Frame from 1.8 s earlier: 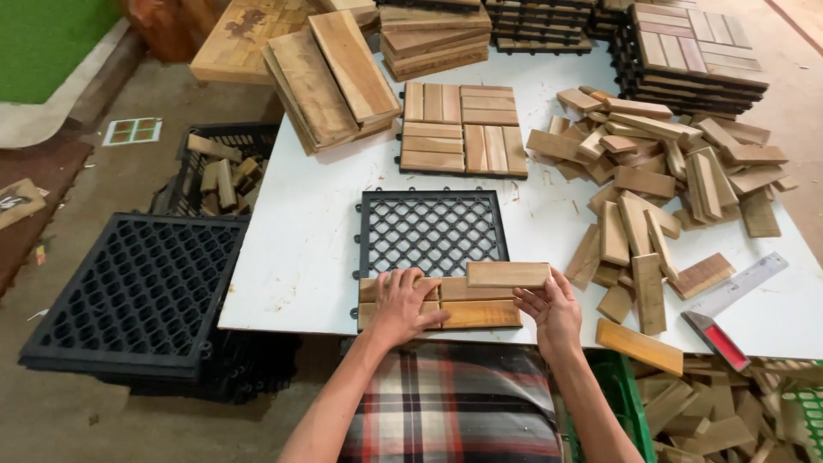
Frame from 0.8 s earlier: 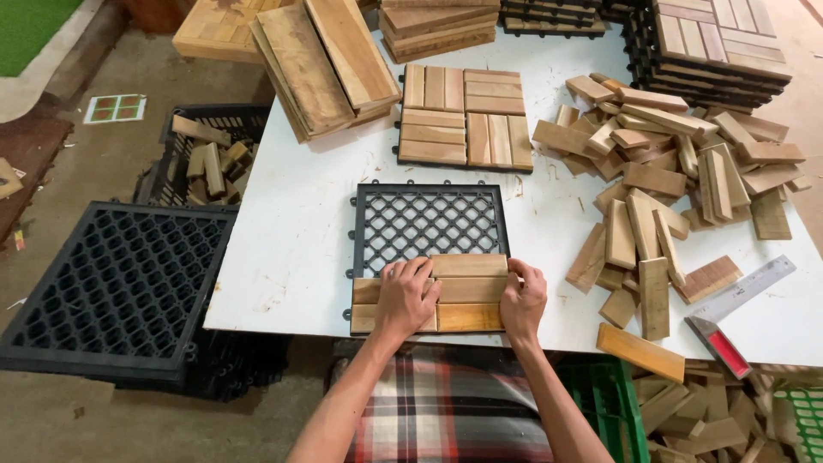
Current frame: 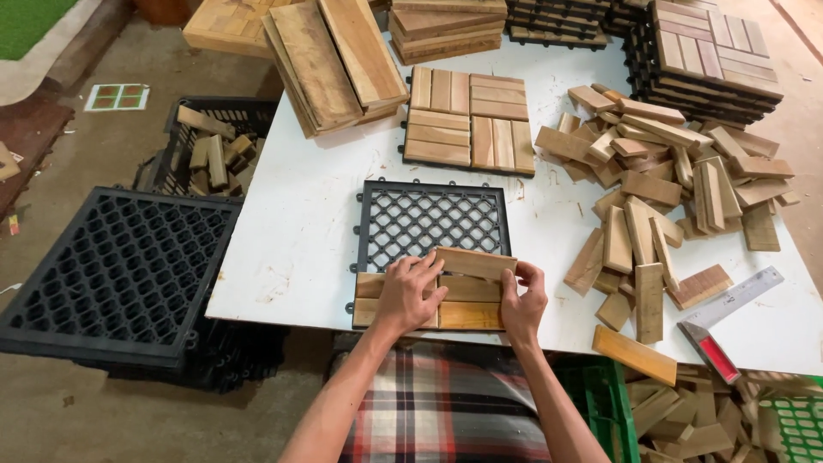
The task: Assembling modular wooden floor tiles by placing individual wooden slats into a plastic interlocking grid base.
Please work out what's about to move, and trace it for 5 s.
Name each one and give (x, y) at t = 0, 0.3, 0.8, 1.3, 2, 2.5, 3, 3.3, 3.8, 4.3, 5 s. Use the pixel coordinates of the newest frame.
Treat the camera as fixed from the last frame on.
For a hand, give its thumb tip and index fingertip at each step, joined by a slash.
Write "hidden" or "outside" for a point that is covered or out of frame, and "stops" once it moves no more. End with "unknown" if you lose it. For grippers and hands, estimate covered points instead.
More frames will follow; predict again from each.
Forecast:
light brown wooden slat: (476, 264) (473, 263) (476, 250) (384, 310) (214, 166) stops
olive-tan wooden slat: (649, 302) (649, 302) (649, 302) (649, 302) (649, 302) (642, 290) (568, 252) (482, 253) (466, 273) (470, 271) (474, 272)
left hand: (445, 289)/(442, 263) (443, 290)/(440, 262) (426, 292)/(413, 253) (348, 338)/(337, 325) outside/(496, 445) unknown
right hand: (506, 272)/(518, 264) (507, 271)/(516, 267) (482, 278)/(475, 273) (323, 354)/(322, 355) (549, 298)/(549, 284) (621, 298)/(665, 286) (579, 259)/(573, 257) (495, 233)/(492, 248) (488, 266)/(483, 255) (504, 275)/(503, 258) (524, 287)/(530, 261)

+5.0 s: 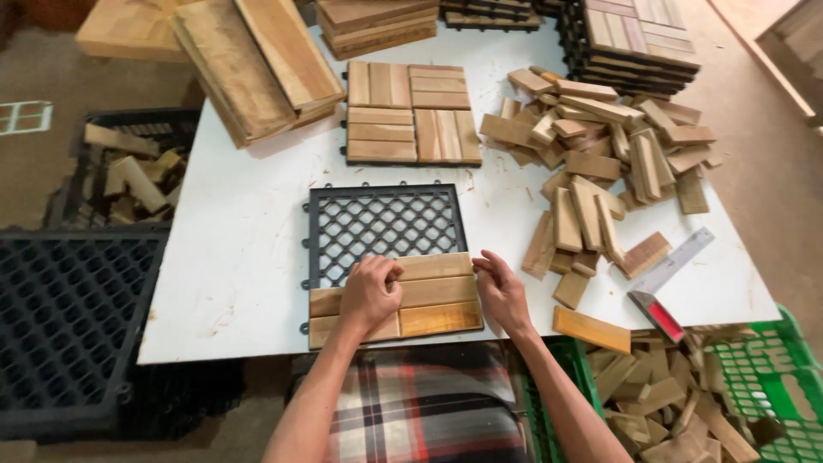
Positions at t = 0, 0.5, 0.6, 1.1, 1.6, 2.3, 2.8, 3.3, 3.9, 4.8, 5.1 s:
pale wooden slat: (567, 219) (567, 219) (563, 218) (536, 224) (353, 269) (339, 265) (336, 265) (305, 260) (277, 290) (422, 245) (427, 246)
tan wooden slat: hidden hidden hidden hidden (395, 259) (371, 256) (378, 252) (349, 272) (336, 287) stops
left hand: (395, 287)/(401, 277) (395, 286)/(401, 277) (395, 285)/(401, 278) (398, 280)/(401, 274) (378, 255)/(378, 259) (351, 250)/(347, 237) (358, 242)/(351, 237) (319, 270)/(309, 274) (283, 255)/(292, 261) (386, 252)/(381, 240) (390, 252)/(385, 249)
right hand: (485, 276)/(489, 249) (543, 237)/(573, 214) (548, 238)/(577, 212) (531, 247)/(544, 221) (398, 272)/(408, 245) (418, 244)/(415, 236) (429, 243)/(428, 229) (392, 275)/(389, 255) (398, 267)/(391, 250) (464, 249)/(466, 235) (466, 246)/(468, 235)

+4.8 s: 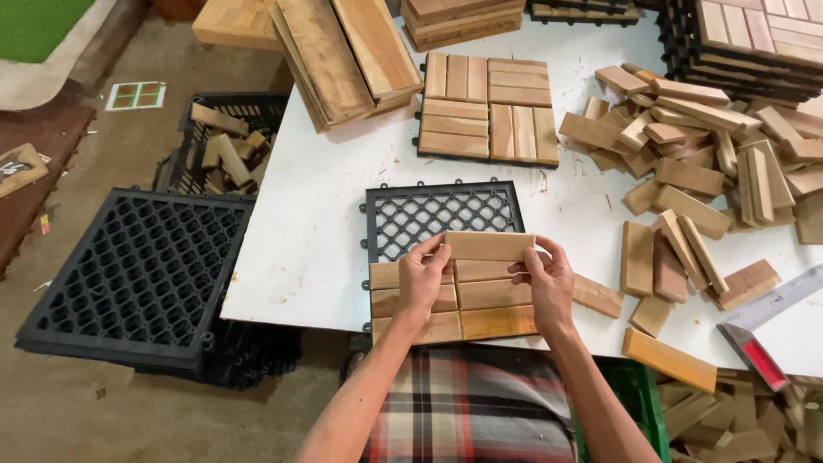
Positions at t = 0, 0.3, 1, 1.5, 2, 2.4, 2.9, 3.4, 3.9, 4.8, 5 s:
brown wooden slat with pale face: (592, 295) (592, 295) (592, 295) (592, 295) (581, 286) (573, 287) (537, 310) (493, 322) (489, 318) (512, 286) (510, 283)
left hand: (450, 248)/(446, 236) (453, 249)/(448, 246) (448, 263)/(457, 253) (460, 275)/(460, 259) (460, 276)/(460, 265) (459, 275)/(460, 265) (472, 280)/(463, 257) (492, 304)/(478, 286) (489, 307)/(478, 287) (487, 294)/(475, 277) (491, 301)/(474, 269)
right hand: (532, 254)/(534, 240) (534, 252)/(537, 241) (544, 260)/(531, 248) (553, 269)/(540, 250) (572, 287)/(591, 276) (588, 270)/(582, 268) (545, 273)/(526, 265) (534, 270)/(532, 259) (496, 320)/(515, 278) (564, 292)/(563, 282) (563, 292)/(561, 281)

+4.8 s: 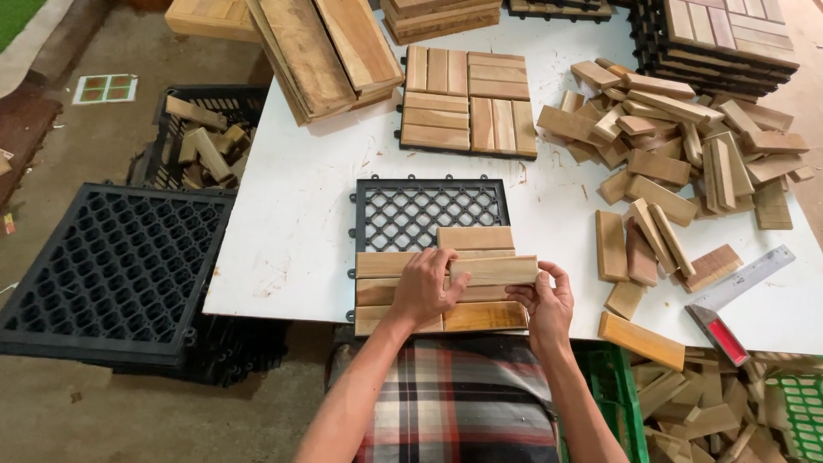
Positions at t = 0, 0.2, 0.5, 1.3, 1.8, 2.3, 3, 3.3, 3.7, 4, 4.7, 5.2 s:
brown wooden slat with pale face: (494, 270) (492, 268) (490, 268) (487, 268) (451, 248) (396, 236) (389, 239) (400, 243) stops
left hand: (469, 279)/(458, 262) (473, 285)/(457, 255) (461, 273)/(455, 251) (472, 286)/(456, 254) (421, 245)/(410, 221) (358, 242)/(361, 228) (367, 242)/(367, 226) (364, 242)/(369, 225) (391, 249)/(391, 230) (393, 250)/(392, 229) (432, 270)/(417, 237) (430, 271)/(410, 237)
right hand: (544, 275)/(542, 265) (542, 274)/(541, 265) (540, 274)/(539, 266) (536, 276)/(535, 268) (487, 263)/(500, 252) (424, 257)/(430, 241) (416, 258)/(422, 232) (401, 278)/(419, 243) (394, 312)/(404, 268) (446, 286)/(457, 248) (473, 265)/(486, 236) (597, 251)/(644, 233)

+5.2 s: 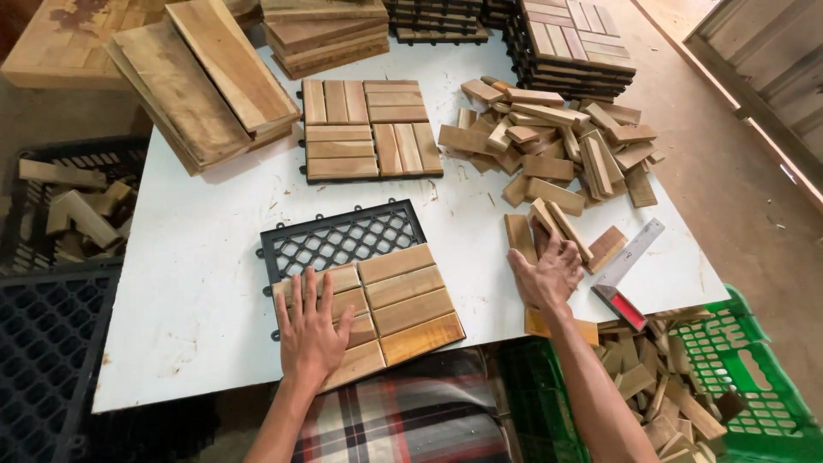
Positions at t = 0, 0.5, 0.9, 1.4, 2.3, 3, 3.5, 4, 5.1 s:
reddish-brown wooden slat: (543, 242) (490, 253) (481, 261) (385, 312) (390, 244) (392, 252) stops
golden-tan wooden slat: (519, 242) (519, 242) (519, 242) (519, 242) (519, 242) (474, 278) (439, 279) (400, 275) (385, 226)
left hand: (354, 308)/(329, 277) (355, 309)/(330, 278) (355, 311)/(331, 282) (361, 294)/(359, 285) (356, 269)/(359, 252) (359, 274)/(365, 265) (398, 284)/(383, 255) (370, 270)/(364, 248) (356, 250)/(344, 228)
right hand: (510, 256)/(545, 232) (494, 268)/(493, 253) (500, 264)/(490, 258) (395, 333)/(395, 288) (429, 249)/(427, 236) (463, 293)/(488, 267) (458, 279)/(445, 286) (426, 274)/(418, 269) (423, 233)/(418, 221)

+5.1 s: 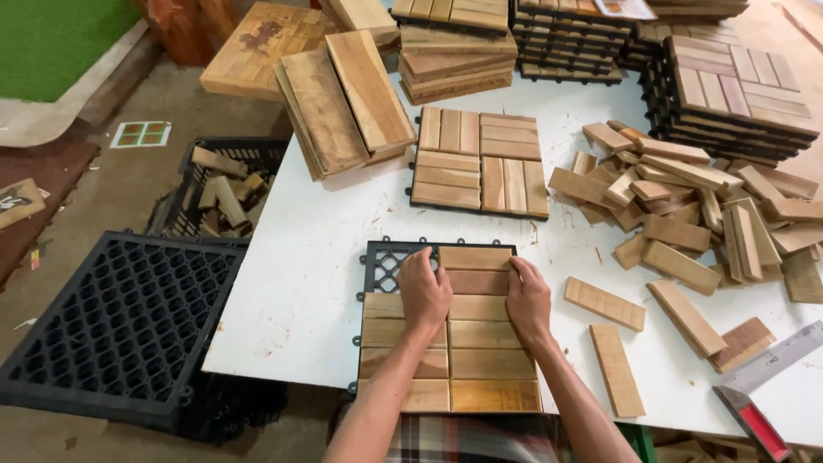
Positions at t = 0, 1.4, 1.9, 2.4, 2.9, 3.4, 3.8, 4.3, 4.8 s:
light tan wooden slat: (616, 370) (580, 388) (468, 340) (397, 290) (387, 294) stops
pale wooden slat with saw marks: (604, 304) (604, 304) (604, 304) (604, 304) (604, 304) (608, 306) (564, 309) (432, 335) (414, 272)
left hand: (443, 276)/(436, 253) (472, 306)/(480, 303) (426, 319)/(430, 318) (366, 298)/(365, 281) (372, 309)/(369, 289) (367, 306)/(367, 287) (358, 301)/(364, 284) (398, 309)/(405, 301) (372, 271)/(371, 260)
right hand: (514, 274)/(511, 260) (609, 397)/(578, 406) (506, 351)/(512, 331) (426, 298)/(444, 270) (408, 317)/(407, 293) (535, 301)/(563, 277) (555, 308)/(563, 307) (455, 313)/(437, 329) (432, 282)/(459, 254)

